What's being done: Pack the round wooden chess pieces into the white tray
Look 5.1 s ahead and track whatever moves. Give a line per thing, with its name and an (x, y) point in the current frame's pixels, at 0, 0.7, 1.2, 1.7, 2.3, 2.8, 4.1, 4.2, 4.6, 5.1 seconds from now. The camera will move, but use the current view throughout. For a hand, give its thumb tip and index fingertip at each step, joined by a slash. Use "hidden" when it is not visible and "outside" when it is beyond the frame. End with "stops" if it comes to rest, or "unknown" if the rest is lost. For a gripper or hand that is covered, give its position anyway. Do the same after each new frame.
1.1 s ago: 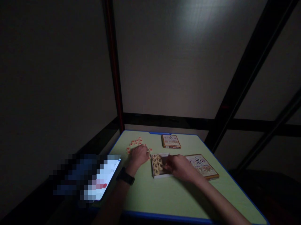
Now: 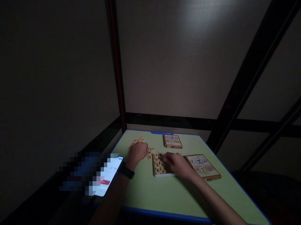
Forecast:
round wooden chess piece with black character: hidden (145, 150) (163, 162) (161, 164) hidden hidden hidden hidden hidden hidden
round wooden chess piece: hidden hidden hidden hidden hidden hidden (148, 142) (149, 143) (167, 149) (165, 156)
left hand: (147, 148)/(146, 150) (138, 145)/(139, 146) (143, 147)/(143, 149) (142, 147)/(143, 151) (142, 148)/(139, 145) (142, 149)/(140, 148) (139, 150)/(141, 146) (141, 149)/(142, 147) (154, 153)/(155, 154) (155, 153)/(156, 155)
right hand: (168, 161)/(164, 162) (150, 155)/(146, 150) (167, 167)/(164, 164) (168, 171)/(164, 173) (151, 146)/(150, 146) (143, 140)/(138, 138) (150, 146)/(147, 147) (152, 144)/(148, 145) (169, 152)/(165, 153) (168, 158)/(165, 160)

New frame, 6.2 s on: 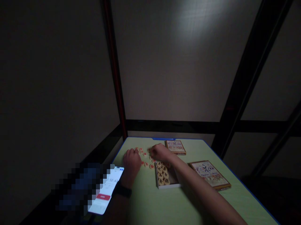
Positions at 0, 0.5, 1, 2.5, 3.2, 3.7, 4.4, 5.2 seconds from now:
round wooden chess piece with red character: (150, 151) (157, 151) (168, 163) hidden hidden hidden hidden hidden
left hand: (136, 154)/(137, 153) (145, 156)/(146, 156) (155, 160)/(156, 162) (140, 153)/(140, 154) (136, 155)/(139, 154) (131, 153)/(136, 147) (133, 150)/(138, 147) (164, 154)/(163, 150)
right hand: (155, 155)/(153, 157) (159, 154)/(155, 155) (171, 165)/(168, 166) (169, 165)/(167, 166) (171, 164)/(167, 161) (149, 150)/(148, 151) (141, 152)/(138, 148) (171, 153)/(167, 148)

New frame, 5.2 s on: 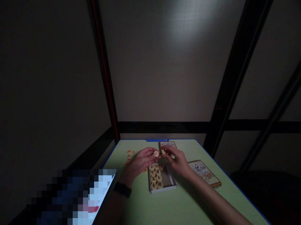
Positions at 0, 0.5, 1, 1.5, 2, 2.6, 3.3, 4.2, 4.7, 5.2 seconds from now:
round wooden chess piece with red character: (163, 152) (169, 161) (165, 165) (162, 169) (163, 172) (163, 173) (164, 173) hidden hidden hidden
round wooden chess piece with red character: (156, 154) (161, 158) (152, 153) (151, 154) (152, 155) (152, 155) (152, 155) (153, 155) (153, 156) (155, 157)
right hand: (164, 155)/(160, 150) (162, 161)/(157, 156) (169, 169)/(164, 165) (169, 168)/(164, 167) (165, 174)/(164, 173) (168, 167)/(167, 168) (167, 170)/(168, 168) (165, 171)/(163, 171) (163, 165)/(163, 167) (163, 164)/(160, 160)

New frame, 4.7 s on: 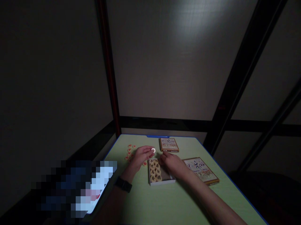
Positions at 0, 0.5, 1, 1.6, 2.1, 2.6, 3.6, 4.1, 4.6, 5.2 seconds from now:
round wooden chess piece with red character: (153, 151) (155, 152) (162, 155) (161, 162) (162, 161) (161, 162) hidden hidden hidden hidden
round wooden chess piece with red character: hidden hidden hidden hidden (147, 158) (147, 158) (148, 154) (149, 152) (161, 155) (167, 155)
round wooden chess piece with red character: hidden hidden hidden hidden hidden hidden hidden hidden (143, 149) (157, 150)
left hand: (157, 151)/(155, 149) (158, 152)/(156, 150) (159, 153)/(158, 151) (152, 147)/(152, 147) (147, 144)/(146, 144) (126, 157)/(131, 157) (128, 153)/(132, 151) (131, 154)/(135, 154) (142, 150)/(144, 150) (159, 149)/(158, 150)
right hand: (163, 160)/(162, 162) (163, 159)/(160, 155) (163, 158)/(161, 157) (168, 162)/(165, 164) (166, 161)/(164, 162) (168, 160)/(163, 159) (145, 161)/(140, 157) (152, 155)/(145, 153) (165, 160)/(156, 156) (166, 158)/(163, 154)

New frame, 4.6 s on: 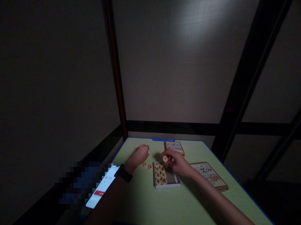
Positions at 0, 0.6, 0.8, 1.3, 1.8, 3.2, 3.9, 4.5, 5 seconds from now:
round wooden chess piece with red character: (166, 159) (172, 158) (170, 157) (170, 157) (170, 156) (167, 169) hidden hidden hidden
round wooden chess piece with red character: (148, 152) (162, 154) (162, 154) (167, 158) (165, 154) (160, 151) (168, 167) (167, 169) hidden
left hand: (147, 153)/(149, 153) (164, 153)/(163, 153) (163, 152)/(162, 154) (167, 155)/(167, 157) (165, 154)/(165, 152) (162, 152)/(160, 150) (160, 148)/(159, 150) (154, 144)/(153, 145) (154, 144)/(154, 146)
right hand: (169, 163)/(161, 159) (171, 161)/(168, 158) (170, 160)/(167, 156) (170, 161)/(166, 156) (172, 158)/(168, 155) (171, 169)/(166, 169) (171, 168)/(169, 168) (170, 172)/(166, 168) (169, 172)/(166, 168)

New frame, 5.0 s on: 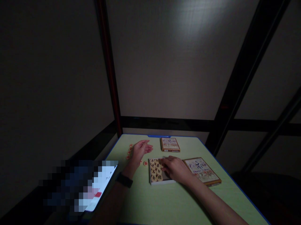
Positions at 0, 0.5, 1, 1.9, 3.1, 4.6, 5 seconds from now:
round wooden chess piece with red character: hidden hidden hidden (133, 161) (162, 157) hidden hidden
left hand: (150, 141)/(149, 142) (140, 156)/(142, 155) (139, 161)/(141, 161) (130, 160)/(132, 163) (162, 158)/(166, 156) (131, 165)/(134, 164) (136, 161)/(138, 158)
right hand: (164, 168)/(161, 164) (168, 163)/(164, 161) (167, 160)/(164, 158) (166, 161)/(163, 161) (162, 156)/(161, 151) (136, 147)/(134, 145) (140, 145)/(139, 144)

